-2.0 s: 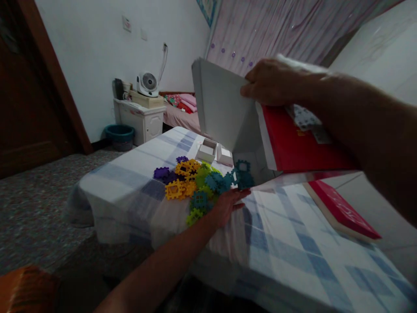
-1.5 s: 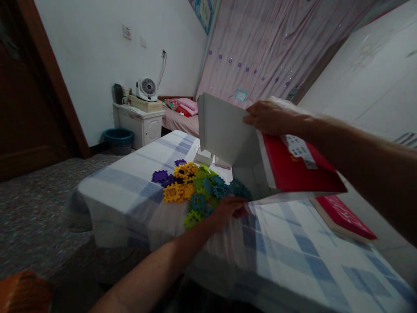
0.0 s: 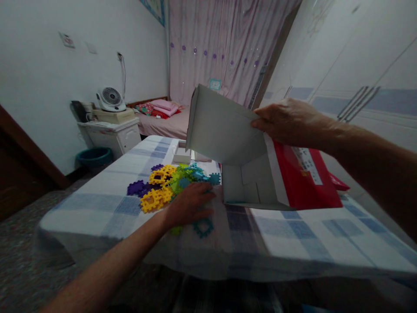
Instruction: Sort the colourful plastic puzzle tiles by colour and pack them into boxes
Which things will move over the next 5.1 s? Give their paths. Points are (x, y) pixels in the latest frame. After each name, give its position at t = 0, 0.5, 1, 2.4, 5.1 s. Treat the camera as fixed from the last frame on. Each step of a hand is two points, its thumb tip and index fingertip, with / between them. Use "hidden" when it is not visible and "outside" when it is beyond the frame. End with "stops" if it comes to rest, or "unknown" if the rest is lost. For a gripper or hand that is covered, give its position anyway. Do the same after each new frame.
red shoebox with hinged lid: (270, 170) (300, 166) (319, 164) (383, 162) hidden
pile of colourful puzzle tiles: (171, 187) (173, 187) (175, 188) (175, 188) (181, 185)
left hand: (210, 210)/(216, 196) (195, 210)/(202, 208) (207, 222)/(213, 209) (263, 220)/(272, 220) (195, 182)/(188, 176)

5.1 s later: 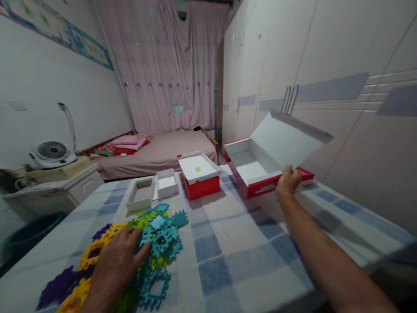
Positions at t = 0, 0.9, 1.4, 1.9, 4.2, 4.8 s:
flat magenta box lid: (305, 175) (305, 175) (305, 175) (305, 175) (288, 170) (286, 170)
pile of colourful puzzle tiles: (124, 256) (136, 243) stops
left hand: (149, 239)/(142, 231) (227, 246)/(232, 241) stops

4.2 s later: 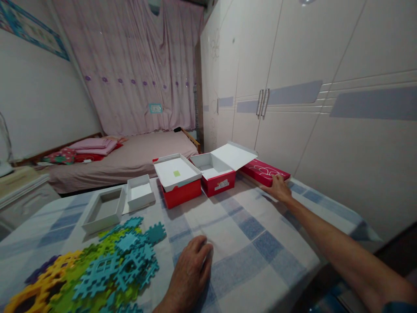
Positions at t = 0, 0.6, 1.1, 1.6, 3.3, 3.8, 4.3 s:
flat magenta box lid: (265, 171) (265, 170) (267, 165) (242, 170) (202, 213) stops
shallow beige box tray: hidden (265, 179) (265, 179) (265, 179) hidden hidden (146, 242)
bunch of orange puzzle tiles: hidden hidden hidden (268, 177) hidden (275, 251) (149, 265)
left hand: (208, 258)/(214, 249) (208, 258)/(214, 248) (208, 256)/(214, 248) (208, 258)/(214, 249) (211, 262)/(214, 255) (186, 294)/(194, 265) (169, 299)/(175, 285)
right hand: (263, 184)/(272, 174) (274, 173)/(276, 170) (274, 173)/(274, 170) (247, 189)/(248, 179) unknown

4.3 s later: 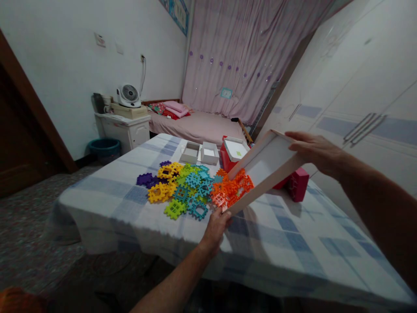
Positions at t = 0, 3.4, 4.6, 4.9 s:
shallow beige box tray: (264, 170) (326, 201) stops
pile of colourful puzzle tiles: (179, 187) (179, 187) (196, 190) (199, 189)
bunch of orange puzzle tiles: (231, 189) (217, 191) (217, 191) (231, 199)
left hand: (231, 212)/(233, 210) (239, 220)/(248, 214) (197, 172)/(192, 165) (222, 179)/(220, 175)
right hand: (290, 146)/(281, 139) (308, 209)/(313, 206) (235, 192)/(232, 185) (241, 189)/(236, 183)

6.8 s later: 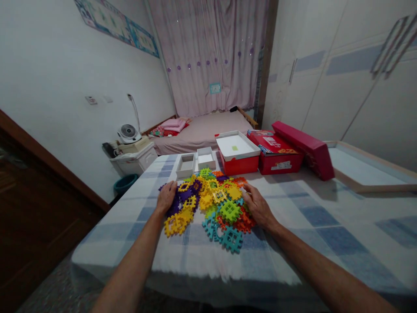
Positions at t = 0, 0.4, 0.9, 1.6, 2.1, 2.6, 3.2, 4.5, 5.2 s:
pile of colourful puzzle tiles: (210, 205) (212, 206) (217, 209) (217, 210) (219, 209) (221, 210) (222, 210) (226, 212) (227, 212)
left hand: (178, 184)/(180, 185) (193, 181)/(191, 179) (231, 182)/(233, 177) (210, 168)/(207, 174) (217, 178)/(218, 172) (219, 166)/(220, 166) (222, 170)/(217, 169) (225, 170)/(226, 170) (247, 177)/(247, 174)
right hand: (244, 193)/(242, 186) (244, 194)/(242, 186) (244, 193)/(242, 186) (244, 192)/(242, 186) (246, 191)/(244, 186) (253, 188)/(250, 183) (268, 193)/(265, 187) (256, 206)/(252, 187) (255, 203)/(253, 186)

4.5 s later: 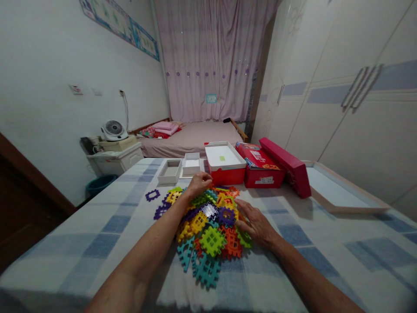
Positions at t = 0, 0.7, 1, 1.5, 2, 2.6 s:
left hand: (209, 181)/(211, 180) (230, 190)/(231, 187) (229, 191)/(231, 186) (167, 192)/(168, 189) (193, 190)/(191, 188) (225, 245)/(232, 217)
right hand: (235, 222)/(234, 201) (236, 218)/(236, 199) (239, 214)/(240, 200) (239, 214)/(238, 198) (240, 213)/(239, 197) (242, 210)/(240, 197)

